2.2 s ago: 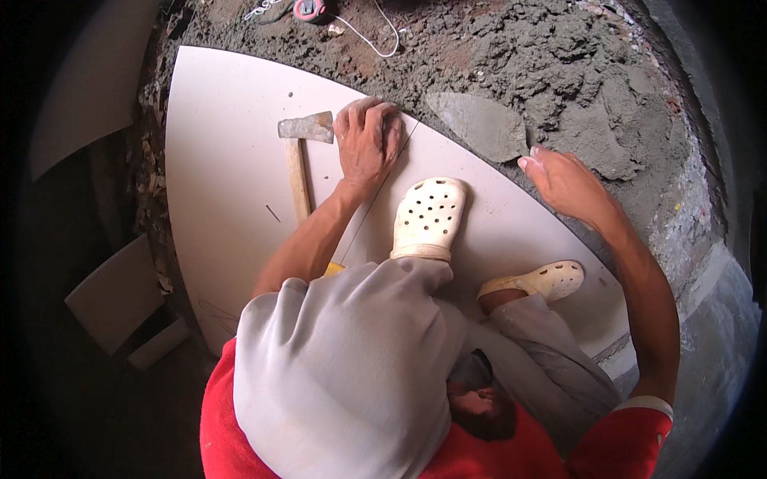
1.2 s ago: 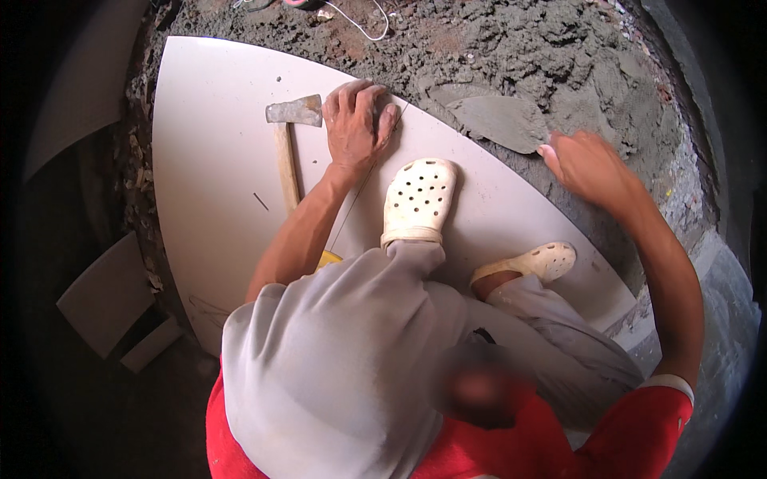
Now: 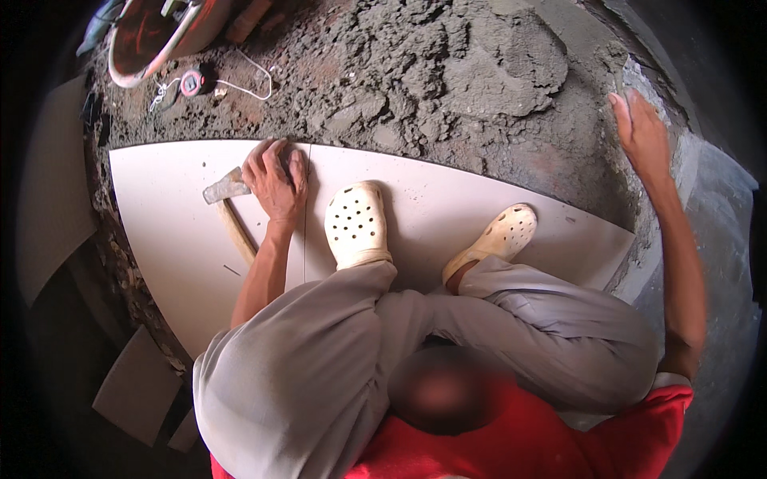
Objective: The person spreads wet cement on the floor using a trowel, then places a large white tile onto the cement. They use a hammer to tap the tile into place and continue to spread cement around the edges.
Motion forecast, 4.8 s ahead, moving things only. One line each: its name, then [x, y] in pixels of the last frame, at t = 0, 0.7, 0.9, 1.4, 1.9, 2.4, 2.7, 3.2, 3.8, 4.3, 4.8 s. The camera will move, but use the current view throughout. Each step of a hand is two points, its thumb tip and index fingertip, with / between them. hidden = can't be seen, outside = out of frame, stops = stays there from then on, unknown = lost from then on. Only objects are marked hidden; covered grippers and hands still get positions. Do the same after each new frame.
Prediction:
metal trowel with wooden handle: [609, 69] [519, 122] [531, 131] [489, 173] [509, 159] [493, 146] [501, 143] [512, 165] [507, 161] [586, 46] [538, 80]
right hand: [611, 104]/[617, 97] [540, 136]/[543, 152] [555, 148]/[556, 162] [549, 190]/[541, 198] [546, 185]/[554, 184] [524, 165]/[536, 161] [535, 172]/[546, 167] [542, 187]/[552, 186] [533, 183]/[543, 182] [593, 81]/[596, 92] [541, 105]/[546, 125]

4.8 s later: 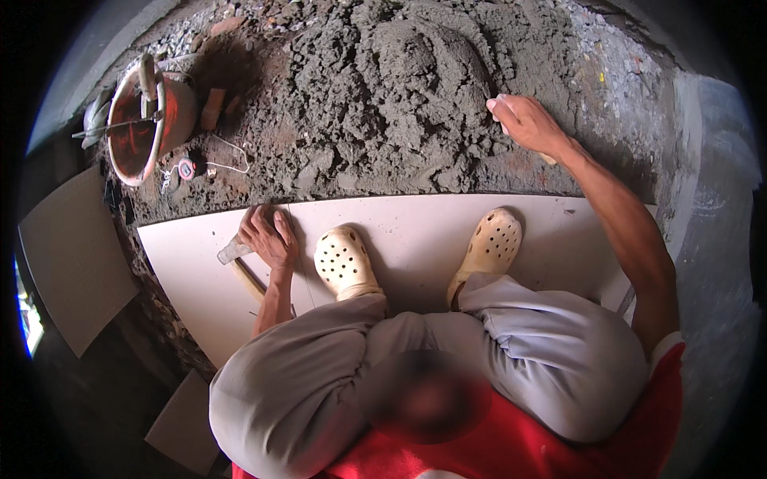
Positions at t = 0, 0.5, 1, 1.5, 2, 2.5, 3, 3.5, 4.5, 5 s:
metal trowel with wooden handle: [482, 77] [538, 118] [546, 195] [558, 175] [548, 169] [537, 179] [519, 177] [573, 182] [564, 187] [523, 171]
left hand: [278, 213]/[264, 204] [277, 214]/[263, 205] [273, 212]/[256, 205] [267, 167]/[264, 152] [362, 205]/[362, 186] [294, 247]/[293, 228] [323, 225]/[324, 207] [313, 222]/[313, 205] [319, 200]/[320, 185] [326, 193]/[326, 179]
right hand: [491, 102]/[508, 120] [551, 140]/[561, 158] [580, 189]/[596, 217] [595, 194]/[601, 195] [578, 184]/[590, 184] [567, 189]/[578, 189] [550, 194]/[557, 190] [599, 205]/[607, 197] [593, 199]/[602, 206] [558, 187]/[568, 193]

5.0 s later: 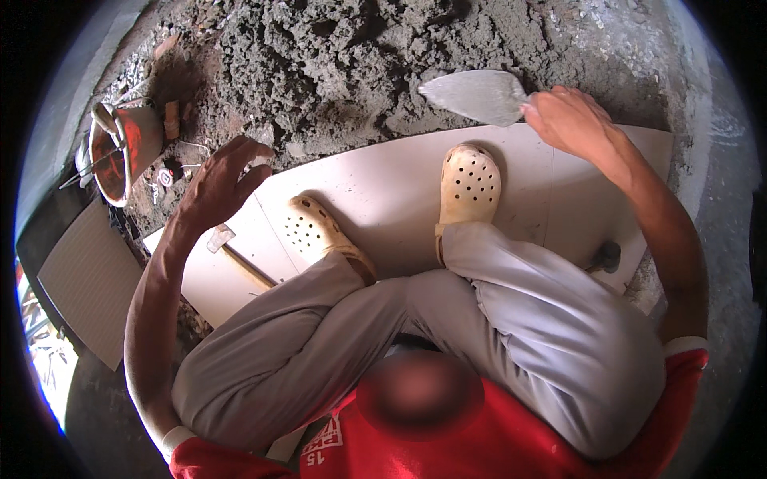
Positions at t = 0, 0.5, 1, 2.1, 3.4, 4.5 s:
metal trowel with wooden handle: [489, 98] [524, 19] [449, 7] outside outside outside
left hand: [264, 168]/[265, 155] [258, 175]/[257, 163] [248, 174]/[246, 162] [248, 167]/[245, 156] [240, 164]/[240, 152] [254, 187]/[252, 175]
right hand: [534, 110]/[551, 116] [558, 54]/[571, 52] [441, 39]/[451, 53] outside outside outside

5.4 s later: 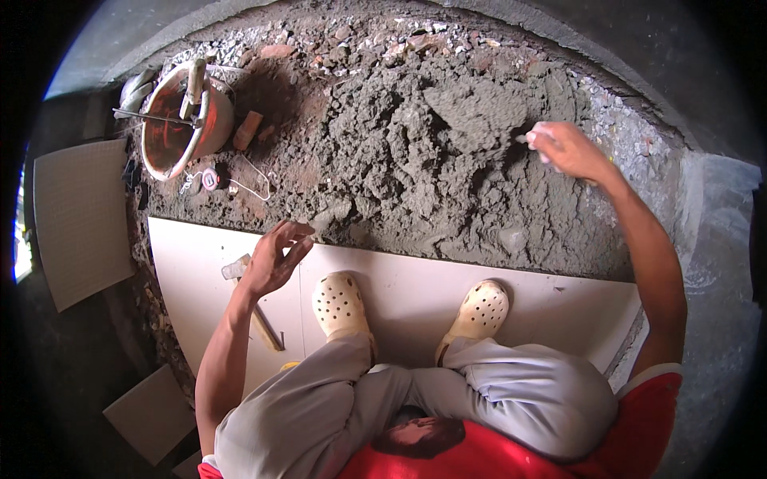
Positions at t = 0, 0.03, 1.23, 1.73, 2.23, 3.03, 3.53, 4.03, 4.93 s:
metal trowel with wooden handle: [501, 127] [504, 126] [560, 100] [521, 185] [444, 152] [339, 151] [374, 144] [391, 114] [427, 124]
left hand: [310, 240]/[309, 232] [309, 240]/[307, 232] [316, 238]/[314, 228] [310, 242]/[307, 233] [291, 246]/[290, 240] [261, 226]/[258, 221] [270, 218]/[263, 211] [272, 217]/[265, 213] [272, 220]/[267, 216]
right hand: [531, 137]/[541, 151] [538, 133]/[546, 145] [581, 115]/[588, 124] [532, 228]/[537, 226] [446, 173]/[452, 181] [391, 201]/[373, 207] [415, 191]/[408, 199] [425, 137]/[439, 127] [433, 132]/[449, 128]

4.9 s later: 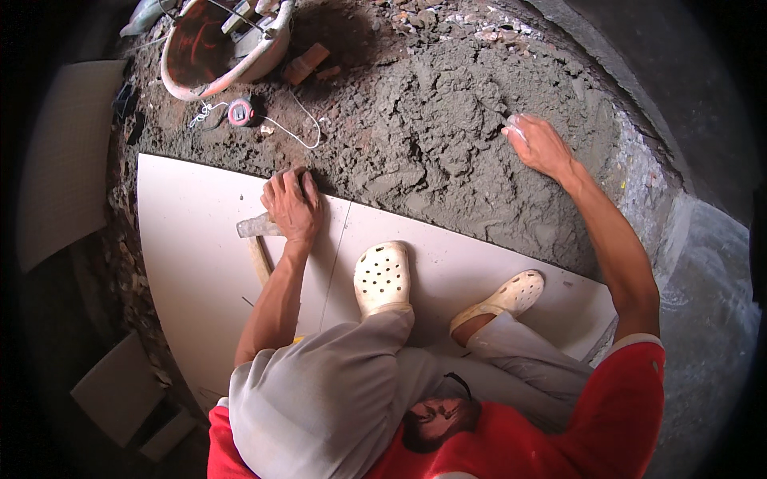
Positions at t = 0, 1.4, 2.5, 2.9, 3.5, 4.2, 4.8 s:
metal trowel with wooden handle: [501, 117] [490, 36] [550, 180] [519, 190] [490, 176] [423, 121] [418, 174]
right hand: [509, 127]/[518, 127] [514, 58]/[521, 67] [551, 221]/[560, 219] [497, 231]/[507, 229] [490, 203]/[482, 209] [461, 168]/[456, 182] [455, 187]/[469, 180]

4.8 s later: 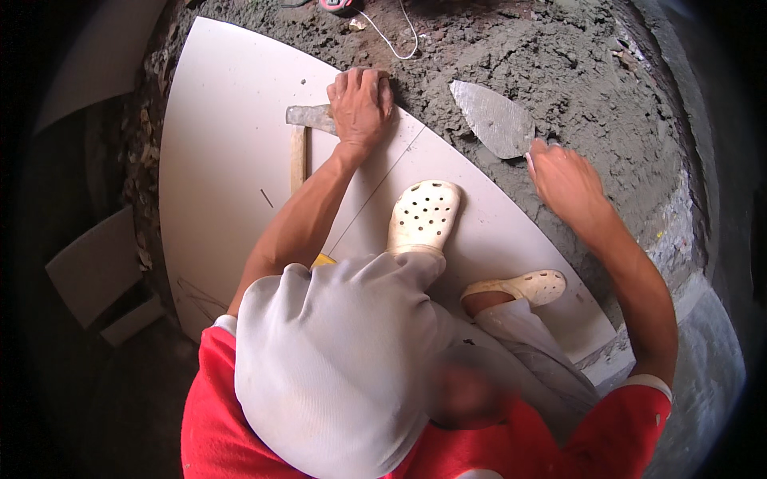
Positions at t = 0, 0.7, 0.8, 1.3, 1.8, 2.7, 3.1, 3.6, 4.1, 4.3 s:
metal trowel with wooden handle: [503, 128] [512, 127] [496, 130] [484, 129] [490, 91] [533, 138] [532, 144] [550, 187] [596, 196] [656, 185]
left hand: [386, 84]/[381, 77] [387, 84]/[381, 76] [387, 84]/[382, 76] [389, 85]/[383, 75] [403, 80]/[402, 69] [409, 87]/[409, 73] [407, 87]/[408, 73] [404, 86]/[405, 75] [397, 84]/[401, 74] [393, 83]/[398, 74]
right hand: [535, 157]/[548, 157] [559, 164]/[563, 156] [548, 164]/[551, 157] [522, 143]/[536, 141] [531, 105]/[537, 106] [578, 154]/[591, 166] [568, 173]/[581, 177] [588, 214]/[596, 217] [620, 232]/[626, 232] [653, 232]/[665, 219]

